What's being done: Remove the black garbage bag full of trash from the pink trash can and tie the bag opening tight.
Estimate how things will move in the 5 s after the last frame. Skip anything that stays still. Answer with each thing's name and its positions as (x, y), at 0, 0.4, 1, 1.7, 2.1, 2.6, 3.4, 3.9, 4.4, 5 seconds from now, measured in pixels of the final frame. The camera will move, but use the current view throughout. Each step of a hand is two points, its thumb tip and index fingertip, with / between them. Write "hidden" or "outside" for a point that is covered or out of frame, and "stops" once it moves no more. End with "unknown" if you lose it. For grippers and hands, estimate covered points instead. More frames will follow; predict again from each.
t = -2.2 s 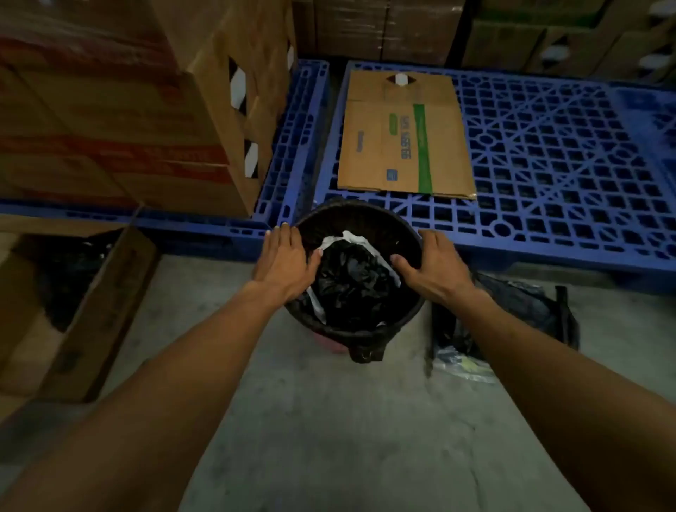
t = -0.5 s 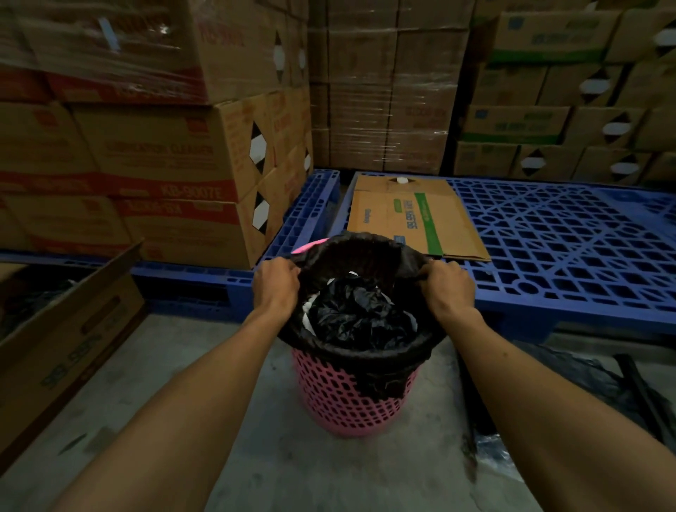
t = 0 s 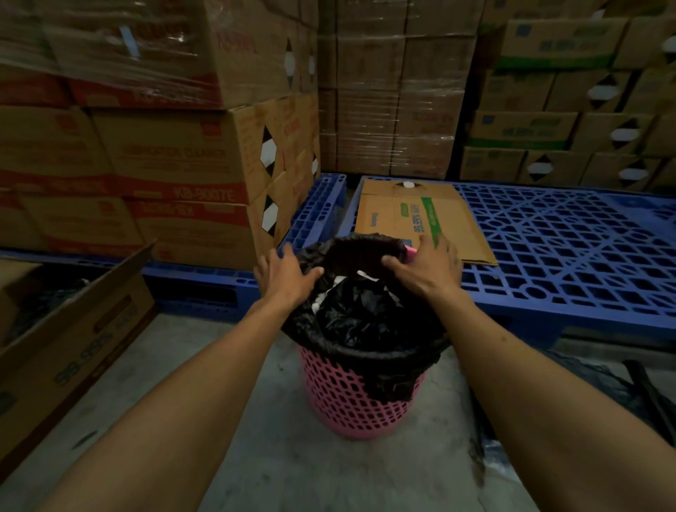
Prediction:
full black garbage bag: (364, 315) (361, 316) (356, 318) (354, 315) (352, 314) (384, 306) (361, 312) (362, 313) (367, 313) (357, 314)
left hand: (321, 267)/(289, 246) (309, 268)/(294, 267) (296, 292)/(264, 276) (299, 218)/(298, 215) (347, 119)/(353, 151) (360, 203)/(399, 241) (359, 256)/(356, 234) (366, 262)/(348, 239) (361, 253)/(360, 238) (350, 264)/(346, 267)
right hand: (386, 258)/(417, 246) (402, 280)/(430, 270) (394, 264)/(418, 260) (408, 214)/(397, 216) (393, 209)/(386, 209) (394, 243)/(392, 231) (364, 232)/(363, 237) (366, 236)/(362, 243) (362, 237)/(360, 247) (363, 251)/(349, 242)

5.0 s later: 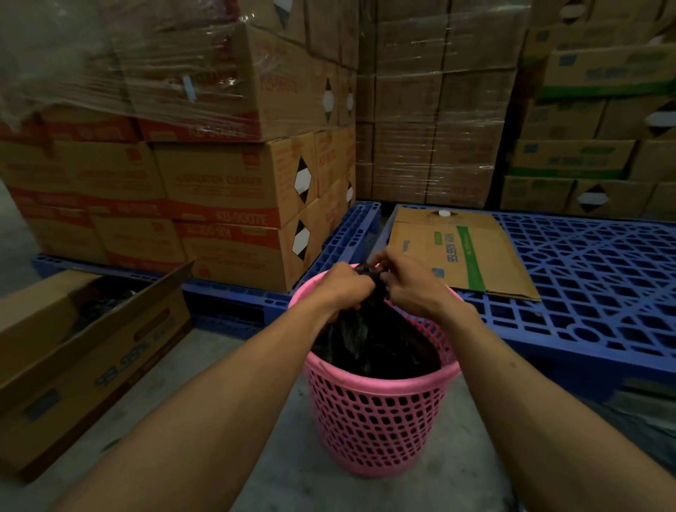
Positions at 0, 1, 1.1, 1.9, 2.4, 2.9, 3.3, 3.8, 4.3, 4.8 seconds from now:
left hand: (369, 289)/(366, 292) (365, 292)/(379, 277) (368, 291)/(379, 275) (346, 251)/(326, 270) (366, 240)/(379, 248) (394, 286)/(387, 295) (409, 289)/(403, 292) (386, 300)/(382, 297) (377, 296)/(370, 299) (375, 309)/(365, 309)
right hand: (385, 277)/(370, 267) (392, 281)/(395, 285) (395, 278)/(396, 281) (383, 258)/(387, 263) (390, 258)/(385, 261) (399, 261)/(394, 264) (384, 265)/(382, 272) (380, 258)/(377, 265) (376, 263)/(378, 270) (364, 270)/(365, 282)

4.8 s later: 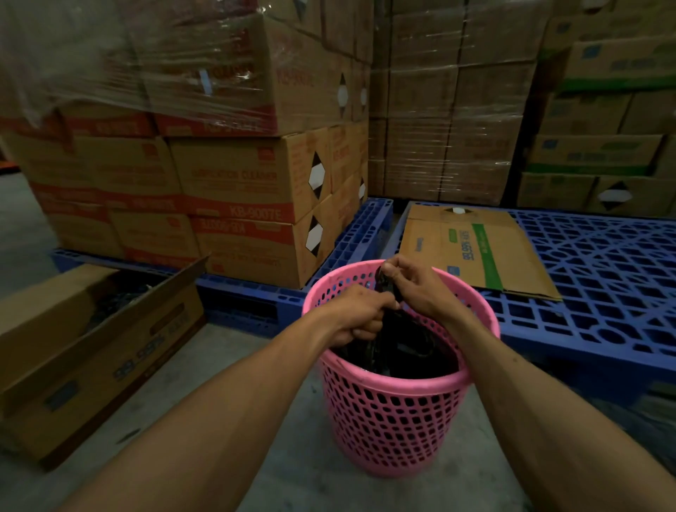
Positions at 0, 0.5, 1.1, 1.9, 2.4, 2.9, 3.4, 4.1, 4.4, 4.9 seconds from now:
left hand: (394, 306)/(385, 306) (386, 294)/(389, 295) (391, 284)/(390, 283) (390, 282)/(384, 292) (357, 319)/(350, 310) (363, 302)/(368, 320) (404, 306)/(402, 312) (396, 295)/(392, 289) (393, 296)/(390, 294) (388, 293)/(392, 293)
right hand: (383, 266)/(382, 279) (384, 279)/(384, 289) (411, 256)/(407, 280) (419, 264)/(423, 262) (434, 324)/(430, 317) (412, 301)/(424, 310) (407, 276)/(396, 277) (400, 292)/(398, 296) (396, 301)/(397, 289) (400, 299)/(398, 304)

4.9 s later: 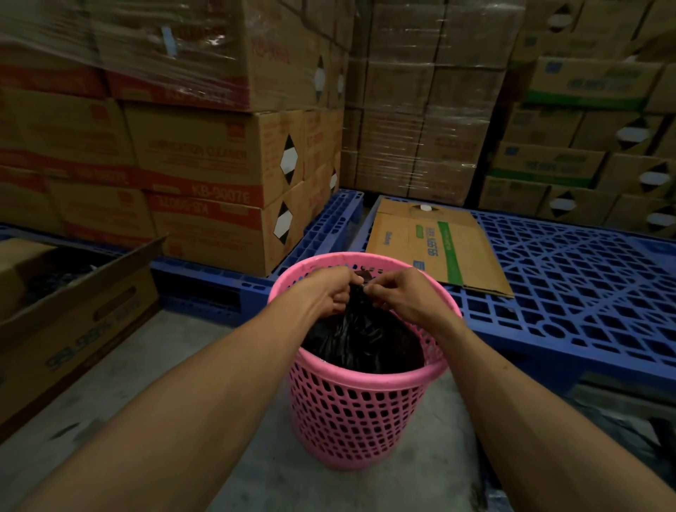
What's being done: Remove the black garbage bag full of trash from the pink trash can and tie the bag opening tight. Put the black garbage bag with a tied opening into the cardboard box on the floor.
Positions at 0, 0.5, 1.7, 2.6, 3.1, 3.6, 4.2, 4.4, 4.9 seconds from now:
full black garbage bag: (362, 340) (355, 335) (374, 312) outside outside outside outside outside outside
left hand: (357, 283)/(361, 284) (317, 274)/(292, 246) (308, 237)/(272, 240) unknown
right hand: (369, 289)/(366, 295) (347, 294)/(359, 275) (364, 212)/(380, 222) outside outside outside outside outside outside

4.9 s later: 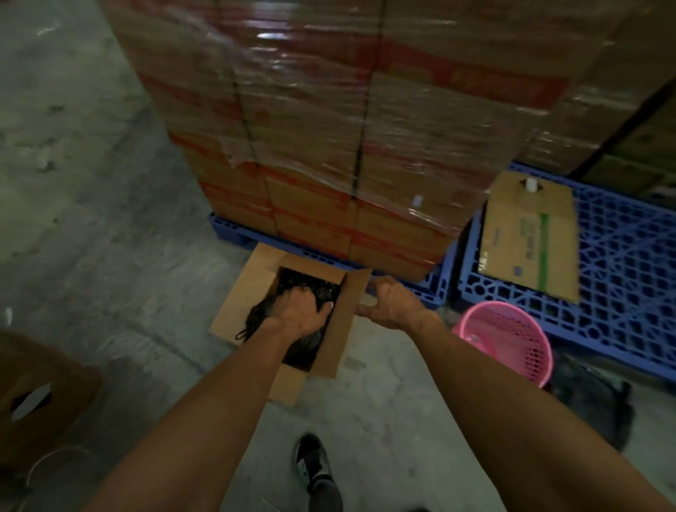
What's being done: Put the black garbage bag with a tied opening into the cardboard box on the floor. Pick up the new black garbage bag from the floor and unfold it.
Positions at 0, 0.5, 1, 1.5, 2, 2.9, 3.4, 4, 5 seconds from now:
new black garbage bag: (591, 399) (591, 399) (591, 399) (591, 399) (591, 399) (580, 407) (578, 411) (571, 417) (604, 400)
left hand: (331, 300)/(303, 295) (533, 350)/(484, 331) outside outside outside (567, 383)/(553, 371) (558, 377)/(546, 369) (562, 393)/(553, 382) (604, 379)/(598, 369)
right hand: (353, 307)/(371, 283) (570, 372)/(586, 341) outside outside outside (612, 409)/(623, 408) (615, 409)/(614, 406) (593, 413)/(597, 408) (647, 389)/(650, 392)

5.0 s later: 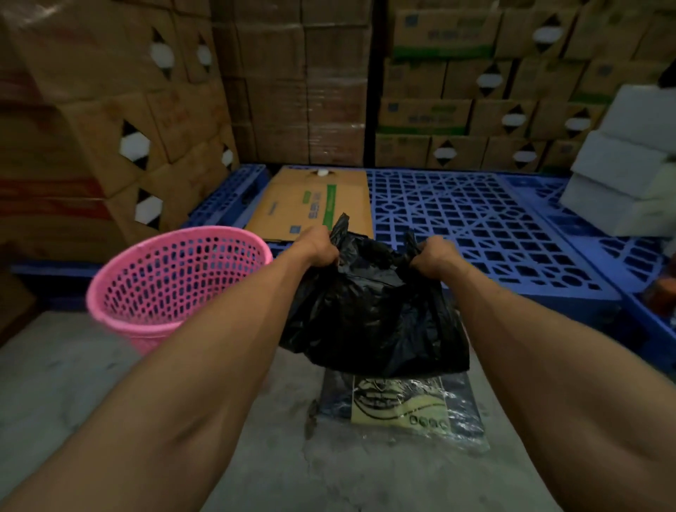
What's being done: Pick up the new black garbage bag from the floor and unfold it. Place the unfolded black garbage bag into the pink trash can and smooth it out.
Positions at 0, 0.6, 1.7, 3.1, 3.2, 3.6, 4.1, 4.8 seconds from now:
new black garbage bag: (372, 311) (236, 235) (191, 269) (181, 276) (181, 275) (192, 263) (170, 289) (199, 278)
left hand: (340, 262)/(333, 255) (170, 169)/(159, 164) (131, 235)/(132, 260) (78, 206)/(80, 175) (71, 222)/(70, 181) (84, 268)/(76, 202) (67, 291)/(75, 212) (109, 277)/(105, 258)
right hand: (417, 263)/(420, 265) (265, 169)/(278, 170) (217, 203)/(239, 234) (227, 176)/(221, 181) (251, 189)/(247, 193) (298, 187)/(298, 220) (149, 278)/(138, 265) (231, 288)/(264, 260)

